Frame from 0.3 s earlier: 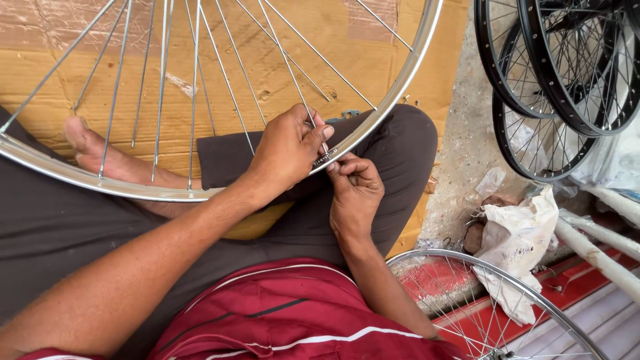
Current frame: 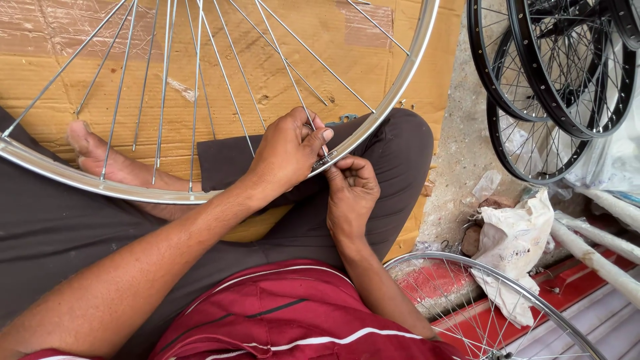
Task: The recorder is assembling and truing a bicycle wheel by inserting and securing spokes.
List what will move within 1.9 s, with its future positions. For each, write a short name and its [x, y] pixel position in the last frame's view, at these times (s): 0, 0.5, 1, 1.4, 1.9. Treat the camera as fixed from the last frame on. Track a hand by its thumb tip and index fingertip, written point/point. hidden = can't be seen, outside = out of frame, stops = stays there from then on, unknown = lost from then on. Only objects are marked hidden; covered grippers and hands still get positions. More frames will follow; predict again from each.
silver spoked bicycle wheel: [210, 80] [206, 75] [194, 67] [197, 75] [201, 83]
left hand: [328, 132]/[320, 132] [325, 144]/[312, 127] [311, 155]/[295, 132] [322, 165]/[316, 135] [337, 164]/[322, 139]
right hand: [330, 164]/[337, 166] [333, 165]/[350, 152] [346, 180]/[358, 169] [322, 179]/[323, 178] [333, 184]/[336, 182]

